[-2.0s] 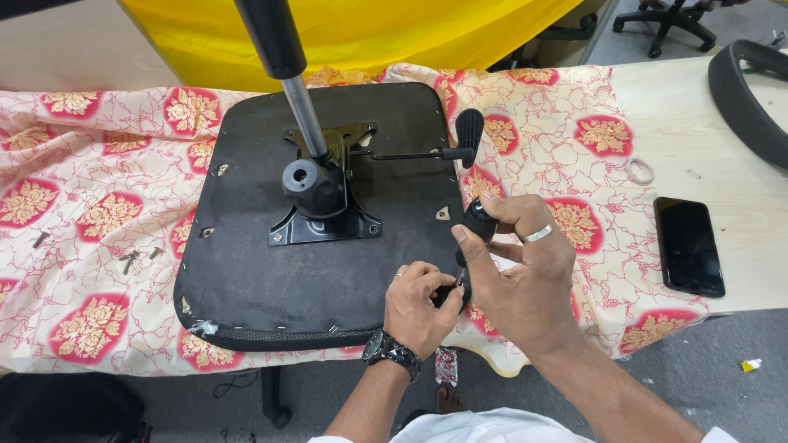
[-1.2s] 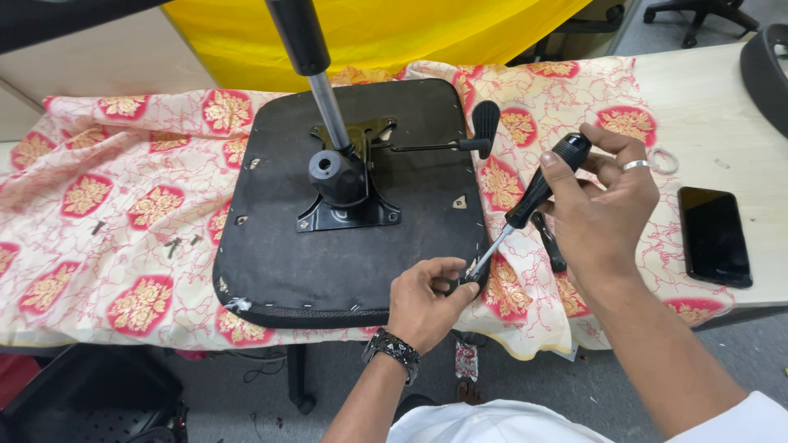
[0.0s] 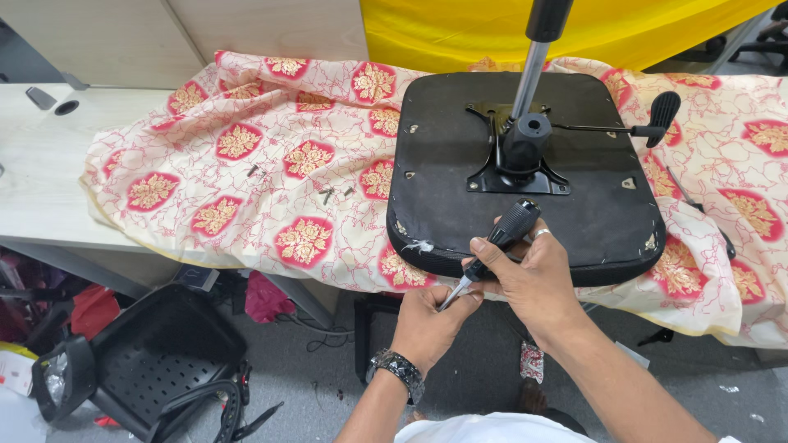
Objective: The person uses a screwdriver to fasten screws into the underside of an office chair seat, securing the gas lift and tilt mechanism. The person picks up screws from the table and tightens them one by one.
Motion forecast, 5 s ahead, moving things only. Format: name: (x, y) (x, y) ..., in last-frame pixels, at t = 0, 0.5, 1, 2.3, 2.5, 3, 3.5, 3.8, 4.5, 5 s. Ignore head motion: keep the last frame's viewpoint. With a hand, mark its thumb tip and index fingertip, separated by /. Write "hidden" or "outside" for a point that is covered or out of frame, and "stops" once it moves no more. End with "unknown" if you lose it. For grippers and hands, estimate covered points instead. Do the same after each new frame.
black-handled screwdriver: (488, 252) (486, 219) (483, 199) (447, 221) stops
small metal screw: (348, 192) (348, 192) (348, 192) (348, 192) (348, 192) (345, 180) (340, 166) (339, 151) (354, 162) (366, 168)
left hand: (476, 298)/(468, 320) (437, 236)/(432, 235) (427, 197)/(427, 203) (335, 202)/(326, 192) (337, 201)/(334, 192) (344, 195)/(342, 193) (340, 168)/(336, 166) (341, 154)/(333, 148) (355, 167)/(351, 160) (367, 172)/(362, 166)
right hand: (477, 240)/(495, 230) (494, 203)/(500, 209) (502, 187)/(502, 193) (456, 191)/(468, 210) (455, 194)/(468, 214) (454, 194)/(469, 215) (454, 193)/(471, 213) (456, 193)/(471, 214) (456, 192)/(467, 212) (449, 193)/(454, 214)

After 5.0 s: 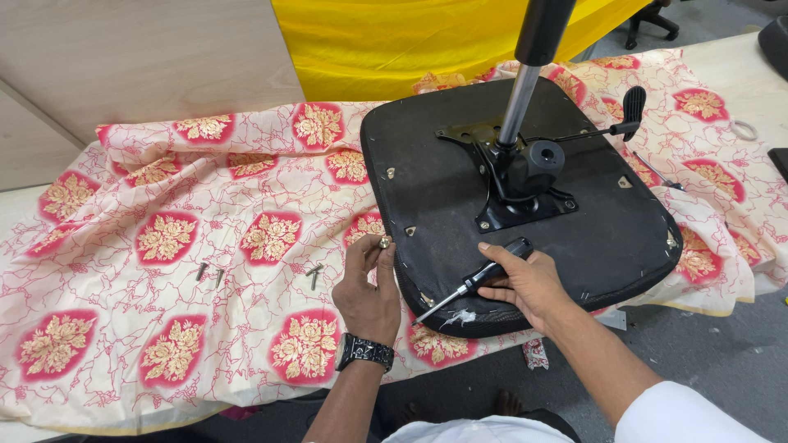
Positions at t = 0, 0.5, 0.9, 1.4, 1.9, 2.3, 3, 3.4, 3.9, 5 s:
black-handled screwdriver: (480, 277) (549, 247) (629, 232) (684, 221) (693, 196) (705, 162) (726, 124) (718, 107) (702, 114) (722, 106)
small metal screw: (384, 242) (466, 273) (549, 271) (589, 260) (595, 246) (627, 218) (643, 191) (621, 177) (602, 181) (633, 176)
left hand: (388, 247)/(377, 239) (469, 278)/(459, 268) (554, 275)/(544, 263) (593, 265)/(587, 258) (603, 252)/(594, 245) (638, 222)/(621, 218) (652, 194)/(637, 184) (627, 177)/(618, 168) (605, 182)/(595, 177) (637, 184)/(618, 163)
right hand: (483, 246)/(488, 264) (562, 223)/(583, 220) (642, 204)/(664, 195) (702, 191)/(729, 181) (699, 165)/(737, 148) (711, 135)/(738, 113) (717, 110)/(751, 71) (699, 101)/(733, 54) (680, 121)/(707, 82) (703, 104)/(740, 64)

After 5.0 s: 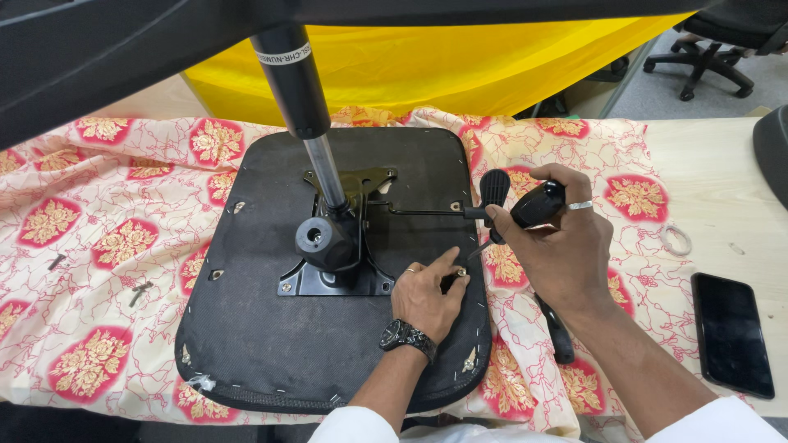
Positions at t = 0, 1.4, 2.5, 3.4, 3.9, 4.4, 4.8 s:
black-handled screwdriver: (515, 221) (475, 223) (481, 217) (468, 216) (485, 209) stops
right hand: (496, 214)/(539, 174) (453, 233)/(469, 184) (460, 216)/(492, 167) (450, 216)/(476, 163) (465, 208)/(498, 160) (469, 207)/(505, 159) (463, 208)/(497, 161)

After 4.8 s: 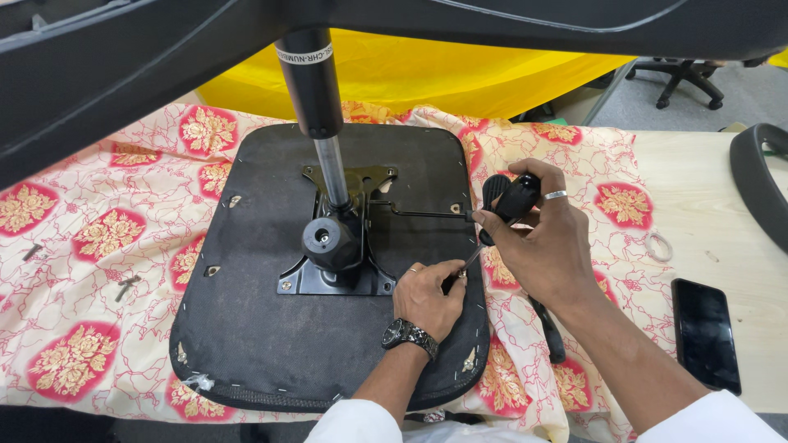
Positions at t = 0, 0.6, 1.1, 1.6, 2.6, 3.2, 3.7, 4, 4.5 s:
black-handled screwdriver: (501, 218) (489, 213) (487, 213) (474, 209) (472, 208) (485, 214) stops
right hand: (480, 215)/(516, 170) (466, 210)/(504, 155) (477, 210)/(502, 159) (462, 210)/(495, 167) (467, 202)/(488, 167) (476, 205)/(507, 179) stops

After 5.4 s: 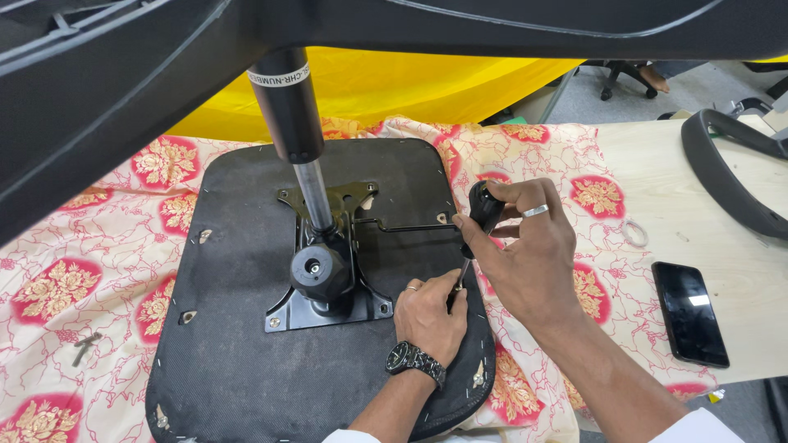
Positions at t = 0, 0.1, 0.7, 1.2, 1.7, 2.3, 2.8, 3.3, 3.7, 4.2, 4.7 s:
black-handled screwdriver: (477, 229) (477, 227) (479, 232) (481, 236) (481, 238) (482, 239) (488, 234) (487, 244) (483, 239) stops
left hand: (461, 293)/(459, 273) (462, 294)/(460, 274) (463, 293)/(458, 273) (461, 295)/(457, 276) (461, 295)/(457, 276) (461, 298)/(454, 274) (465, 299)/(451, 264) stops
right hand: (465, 223)/(493, 194) (470, 220)/(495, 188) (467, 221)/(499, 195) (474, 228)/(501, 201) (477, 231)/(505, 199) (467, 223)/(504, 197) (483, 229)/(513, 195) (476, 235)/(512, 203) (469, 238)/(499, 203) (487, 232)/(512, 203) (477, 229)/(503, 200)

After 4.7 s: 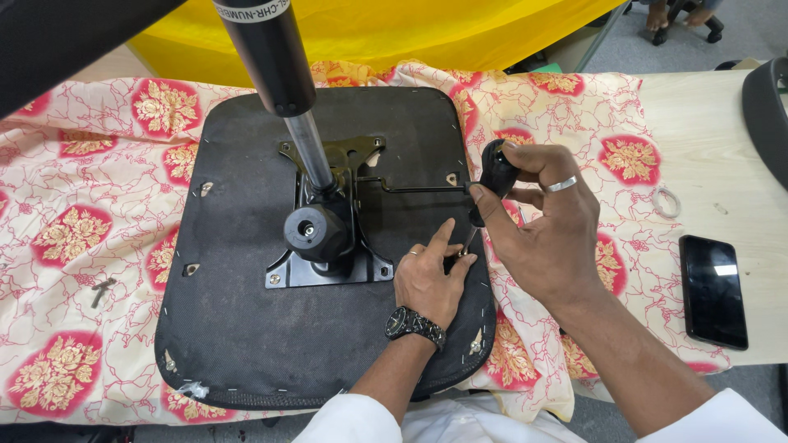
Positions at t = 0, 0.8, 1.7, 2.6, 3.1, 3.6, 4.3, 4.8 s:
right hand: (478, 187)/(509, 155) (481, 190)/(509, 155) (472, 188)/(505, 155) (474, 192)/(515, 158) (486, 176)/(520, 148) (488, 185)/(519, 156) (493, 194)/(525, 157) (482, 196)/(509, 162)

